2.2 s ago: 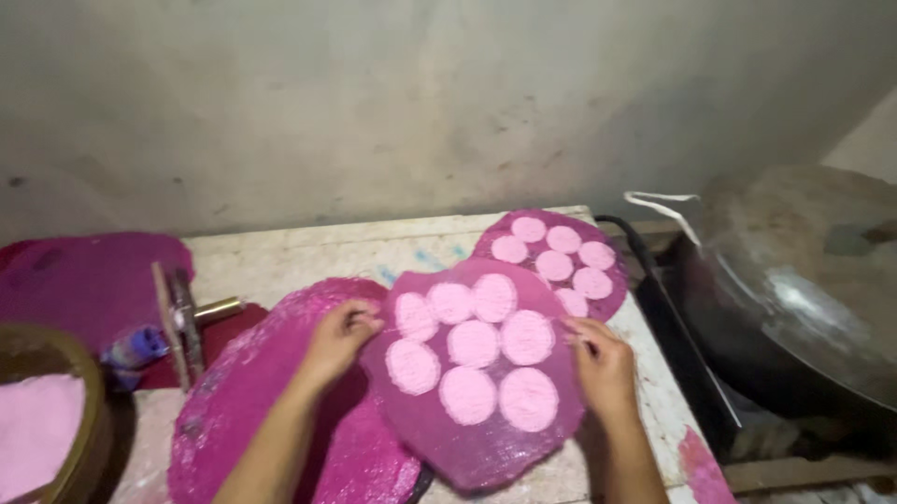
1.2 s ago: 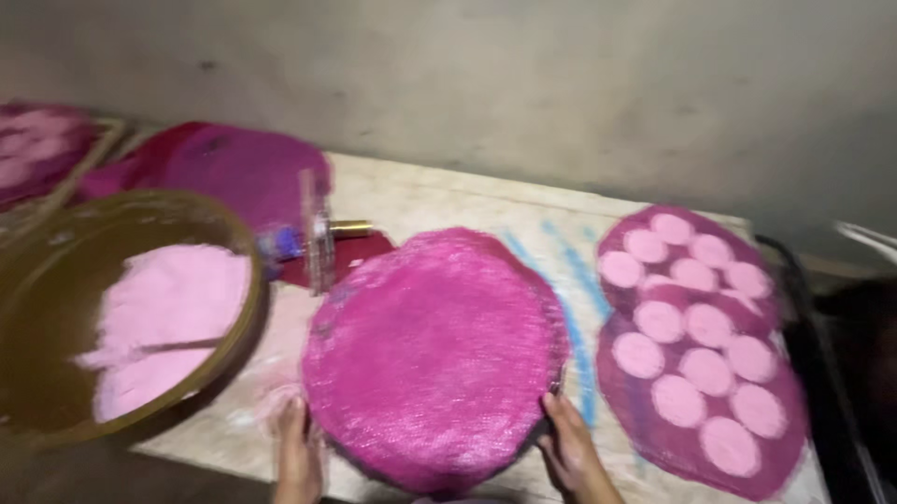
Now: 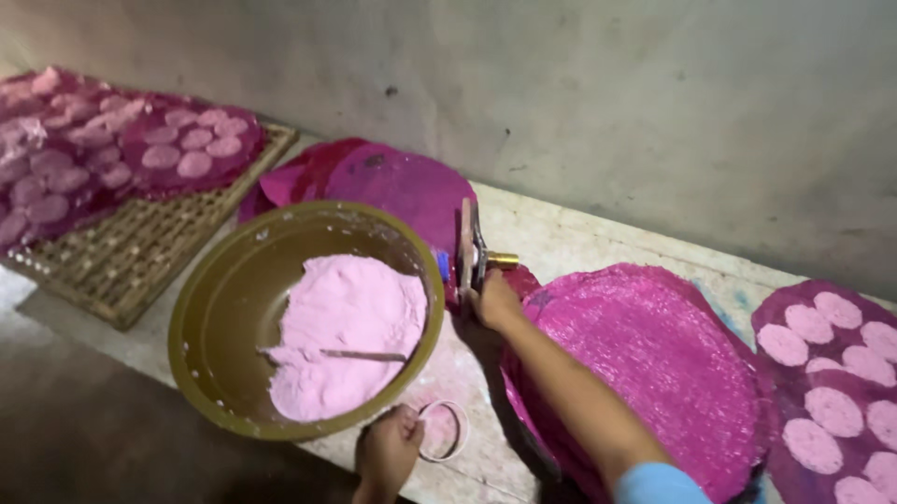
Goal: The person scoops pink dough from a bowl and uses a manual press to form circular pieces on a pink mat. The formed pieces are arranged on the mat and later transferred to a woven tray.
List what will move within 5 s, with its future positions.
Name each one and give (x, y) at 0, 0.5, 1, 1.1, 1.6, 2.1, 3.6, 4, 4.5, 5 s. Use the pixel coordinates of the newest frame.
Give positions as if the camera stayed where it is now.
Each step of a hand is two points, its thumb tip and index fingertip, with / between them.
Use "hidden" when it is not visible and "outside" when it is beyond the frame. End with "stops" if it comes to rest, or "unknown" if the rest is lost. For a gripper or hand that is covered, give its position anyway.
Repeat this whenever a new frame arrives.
wooden dough press with brass nozzle: (474, 258) (537, 204) (498, 434) (471, 455) (387, 453) (363, 341) (249, 318) (247, 317) (325, 334) (317, 344)
white plastic ring mold: (440, 430) (541, 381) (546, 366) stops
thin wooden spatula stick: (348, 356) (348, 356) (348, 356) (348, 356) (348, 356) hidden (326, 326) (381, 359) (375, 298) (362, 319)
left hand: (421, 421)/(411, 420) (514, 365)/(505, 361) (471, 429)/(494, 406) (425, 453)/(446, 433) (329, 455)/(353, 432) (342, 379)/(359, 369) (227, 318)/(187, 304) (223, 325)/(186, 309) (292, 345)/(275, 301) (306, 345)/(297, 324)
right hand: (466, 292)/(490, 275) (535, 251)/(544, 246) (529, 457)/(522, 391) (505, 467)/(498, 398) (410, 462)/(439, 437) (385, 275)/(355, 248) (318, 341)/(339, 332) (392, 364)/(373, 360) (377, 293)/(368, 296) (399, 327)/(374, 310)

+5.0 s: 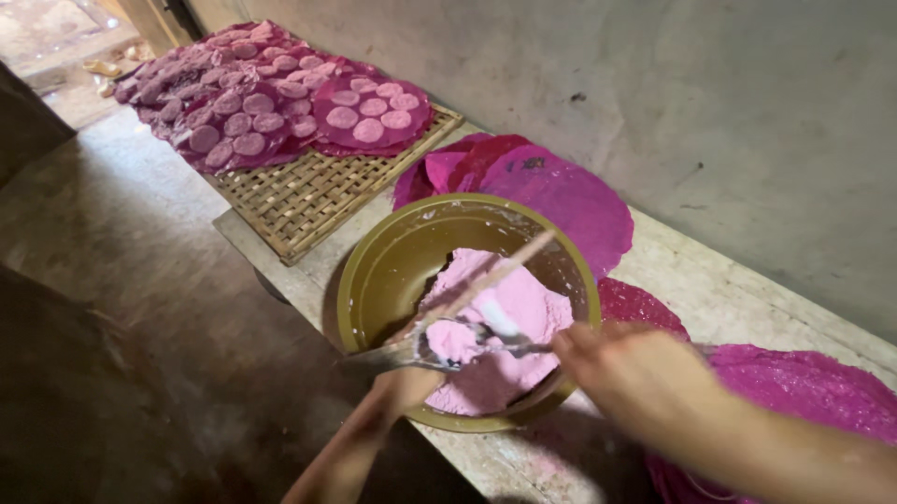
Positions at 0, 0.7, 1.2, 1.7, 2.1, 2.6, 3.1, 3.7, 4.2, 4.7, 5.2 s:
wooden dough press with brass nozzle: (446, 340) (468, 338) (446, 323) (418, 301) (422, 287) (384, 246) (613, 406) outside (861, 499) (785, 427) (772, 428)
thin wooden spatula stick: (540, 346) (534, 326) (529, 311) (531, 312) (507, 333) (497, 345) (469, 332) stops
left hand: (464, 349)/(458, 324) (480, 345)/(473, 318) (465, 325)/(445, 271) (439, 313)/(412, 269) (442, 304)/(404, 252) (415, 265)/(379, 243) (575, 461)/(598, 405) outside (747, 381)/(827, 339) (656, 320)/(673, 322) (649, 331)/(664, 335)
right hand: (593, 373)/(566, 345) (515, 360)/(501, 341) (563, 323)/(543, 313) (549, 334)/(536, 315) (517, 344)/(498, 314) (510, 359)/(490, 331) (737, 361)/(706, 283) outside outside (859, 450)/outside (833, 446)/outside

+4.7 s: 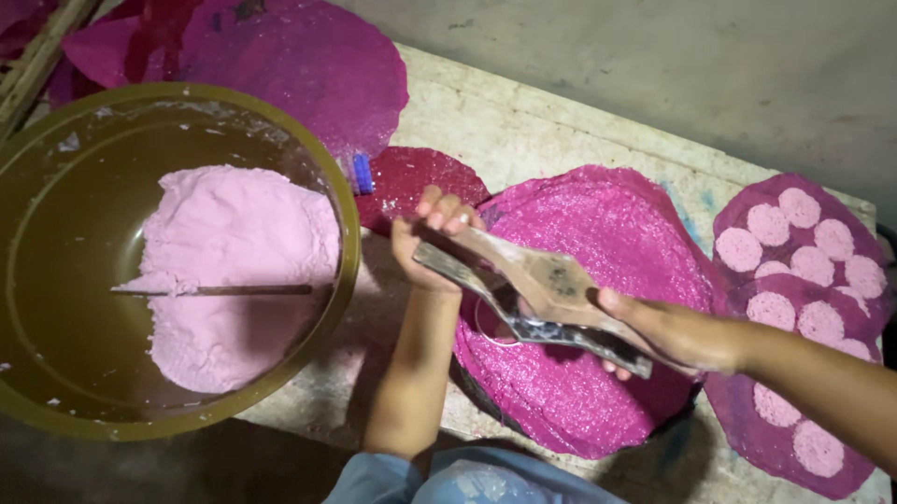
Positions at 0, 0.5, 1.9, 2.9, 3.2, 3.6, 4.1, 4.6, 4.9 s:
wooden dough press with brass nozzle: (547, 297) (542, 295) (544, 282) (715, 326) (723, 324) (636, 296) (548, 248) (556, 232) (546, 244)
white plastic ring mold: (502, 316) (502, 316) (502, 316) (517, 316) (547, 264) (537, 271) stops
left hand: (406, 222)/(424, 218) (416, 228)/(434, 226) (434, 189)/(474, 185) (515, 355)/(514, 278) (544, 303)/(540, 224) (525, 217)/(580, 190) (438, 175)/(461, 188) (462, 164)/(476, 176) (454, 168)/(470, 182)
right hand: (608, 296)/(588, 351) (590, 298)/(602, 357) (594, 310)/(571, 309) (771, 410)/(685, 354) (781, 404)/(685, 351) (689, 329)/(634, 355) (588, 258)/(607, 309) (598, 247)/(609, 268) (588, 257)/(594, 287)

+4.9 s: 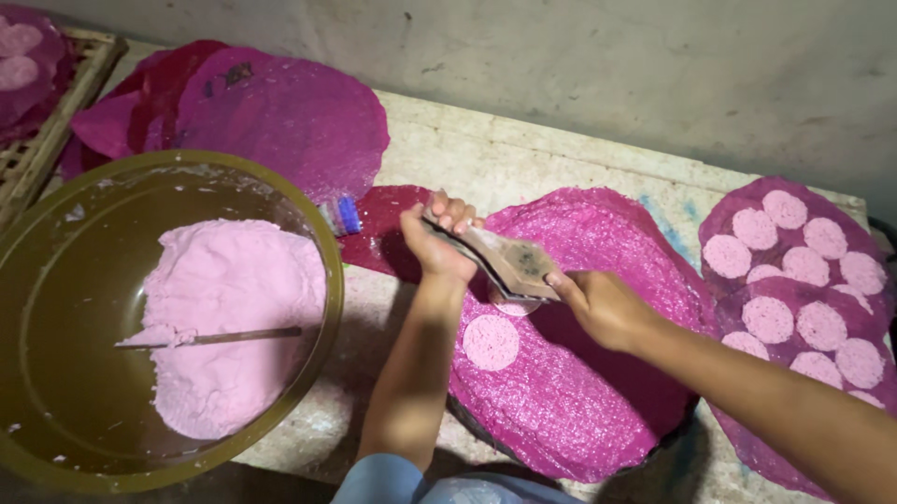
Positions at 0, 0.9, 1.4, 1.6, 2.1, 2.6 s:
wooden dough press with brass nozzle: (516, 266) (543, 254) (593, 248) (635, 267) (731, 339) (703, 340)
white plastic ring mold: (514, 290) (514, 290) (514, 290) (511, 296) (509, 295) (593, 259)
left hand: (422, 203)/(438, 215) (442, 201)/(487, 217) (487, 309)/(495, 276) (488, 320)/(498, 283) (523, 324)/(493, 255) (627, 340)/(658, 282)
right hand: (555, 275)/(568, 304) (581, 266)/(589, 290) (633, 274)/(609, 296) (670, 311)/(629, 331) (756, 395)/(686, 389) (718, 420)/(687, 392)

